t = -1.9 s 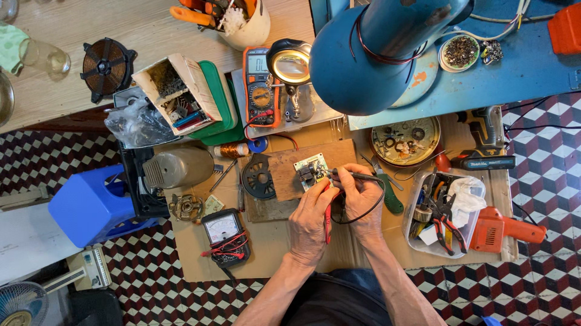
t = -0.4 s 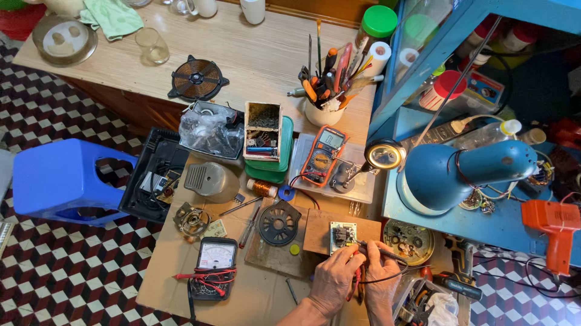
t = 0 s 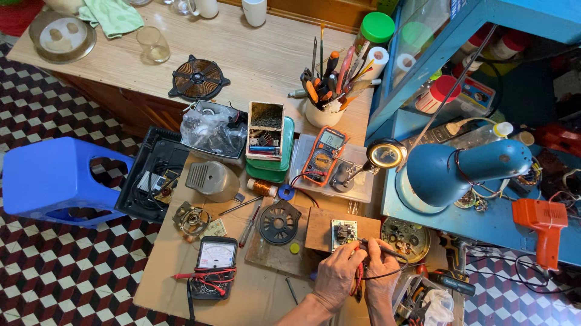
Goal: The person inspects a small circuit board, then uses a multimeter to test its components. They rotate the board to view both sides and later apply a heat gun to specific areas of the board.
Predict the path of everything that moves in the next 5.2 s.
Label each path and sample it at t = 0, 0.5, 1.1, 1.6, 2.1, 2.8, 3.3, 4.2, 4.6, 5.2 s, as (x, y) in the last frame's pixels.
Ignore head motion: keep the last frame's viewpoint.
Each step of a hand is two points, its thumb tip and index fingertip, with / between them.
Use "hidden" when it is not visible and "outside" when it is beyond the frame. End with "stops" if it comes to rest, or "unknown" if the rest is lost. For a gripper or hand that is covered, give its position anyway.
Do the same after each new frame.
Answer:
left hand: (357, 262)/(362, 253) (359, 262)/(366, 252) (363, 261)/(373, 250) (366, 261)/(375, 250) (367, 265)/(374, 254) (367, 265)/(373, 256) (364, 264)/(373, 253) (361, 266)/(376, 251) stops

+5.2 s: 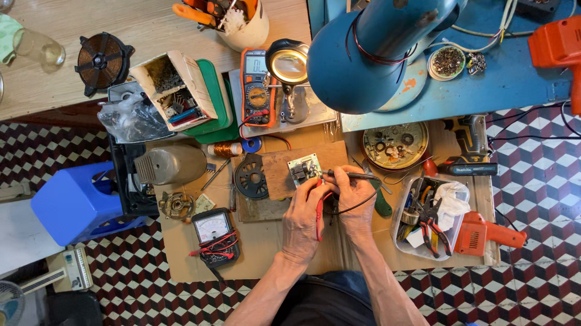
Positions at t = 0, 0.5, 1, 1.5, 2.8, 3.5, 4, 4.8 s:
small circuit board: (305, 170) (305, 170) (305, 170) (305, 170) (305, 170) (305, 170) (305, 170) (302, 197)
red multimeter probe: (320, 206) (316, 206) (318, 203) (320, 202) (346, 195) (363, 225) (346, 232) (346, 232)
black multimeter probe: (348, 175) (342, 178) (341, 176) (340, 174) (349, 175) (385, 209) (360, 220) (360, 220)
left hand: (319, 207)/(325, 185) (318, 201)/(323, 184) (317, 203)/(321, 183) (316, 203)/(320, 183) (323, 199)/(320, 191) (333, 242)/(336, 234) (307, 225)/(288, 206) (312, 222)/(277, 202)
right hand: (340, 170)/(338, 169) (333, 173)/(333, 171) (328, 173)/(329, 171) (328, 172)/(328, 171) (332, 174)/(334, 173) (378, 204)/(377, 196) (386, 245)/(400, 219) (385, 243)/(376, 223)

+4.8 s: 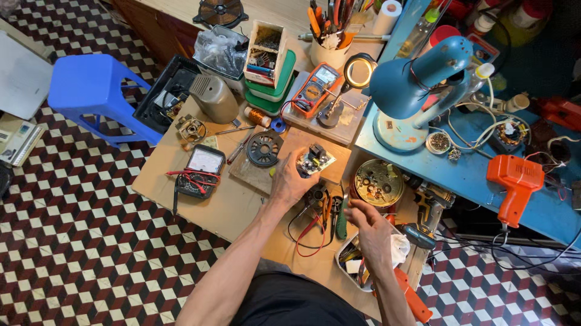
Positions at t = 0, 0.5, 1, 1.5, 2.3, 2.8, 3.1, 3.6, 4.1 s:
small circuit board: (314, 160) (352, 152) (366, 144) stops
left hand: (316, 174)/(302, 148) (346, 161)/(344, 134) (347, 144)/(354, 135) stops
right hand: (356, 210)/(353, 202) (366, 156)/(369, 145) (374, 146)/(382, 140) (373, 147)/(379, 145) (373, 153)/(377, 151) (372, 153)/(375, 152) stops

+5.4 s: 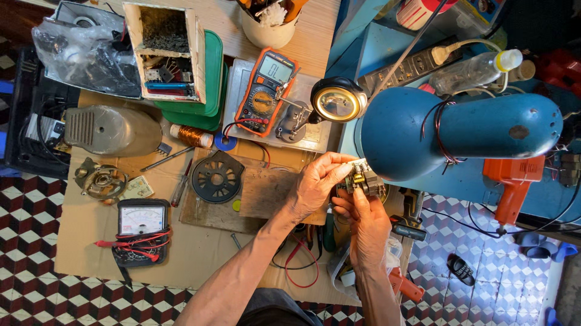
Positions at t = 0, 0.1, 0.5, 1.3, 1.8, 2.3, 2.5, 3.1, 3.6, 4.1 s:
left hand: (346, 168)/(356, 162) (345, 167)/(354, 161) (343, 164)/(352, 163) (343, 165)/(352, 163) (345, 166)/(354, 166) (343, 169)/(351, 166) (343, 170)/(349, 167) (343, 175)/(350, 170) (340, 176)/(346, 169) (336, 178)/(343, 170)
right hand: (361, 193)/(353, 186) (361, 193)/(354, 185) (358, 195)/(352, 188) (358, 197)/(353, 190) (357, 198)/(351, 192) (355, 196)/(350, 189) (355, 196)/(348, 189) (363, 193)/(357, 179) (361, 189)/(361, 172) (355, 188)/(358, 173)

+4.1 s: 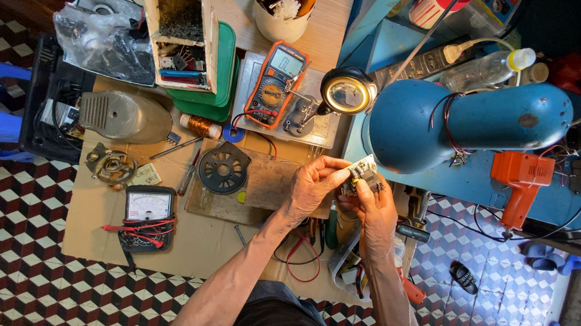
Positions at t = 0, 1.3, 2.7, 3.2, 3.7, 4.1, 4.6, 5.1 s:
small circuit board: (361, 175) (364, 184) (369, 186) (369, 186) (369, 185) (368, 184) stops
right hand: (362, 183)/(365, 170) (363, 191)/(377, 180) (363, 194)/(386, 183) (363, 195)/(387, 183) (365, 194)/(387, 180) (364, 194)/(392, 178) (361, 196)/(396, 176) (360, 195)/(396, 177)

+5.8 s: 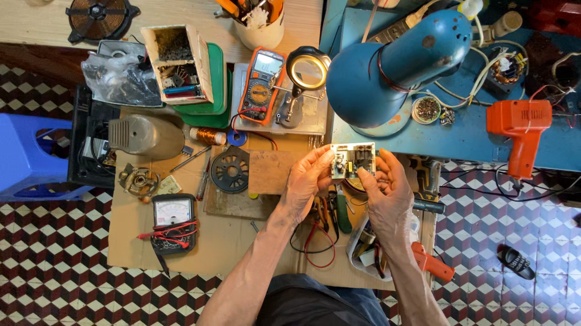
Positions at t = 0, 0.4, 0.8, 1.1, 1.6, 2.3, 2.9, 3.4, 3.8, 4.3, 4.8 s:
small circuit board: (352, 160) (339, 156) (320, 134) (320, 130) (322, 131) (320, 131) (320, 130) (319, 129) (319, 131) (313, 132) (320, 134)
left hand: (328, 156)/(338, 149) (321, 155)/(320, 150) (309, 147)/(305, 134) (313, 146)/(308, 134) (314, 147)/(309, 134) (313, 149)/(308, 135) (314, 147)/(308, 134) (312, 148)/(307, 133) (311, 148)/(307, 133) (308, 149)/(301, 135) (310, 152)/(308, 138)
right hand: (362, 172)/(381, 151) (359, 161)/(368, 138) (350, 165)/(353, 144) (345, 176)/(349, 142) (344, 175)/(348, 140) (343, 174)/(348, 138) (341, 172)/(346, 137) (341, 172)/(345, 136) (340, 172)/(344, 136) (340, 171)/(343, 136) (340, 139)/(343, 124)

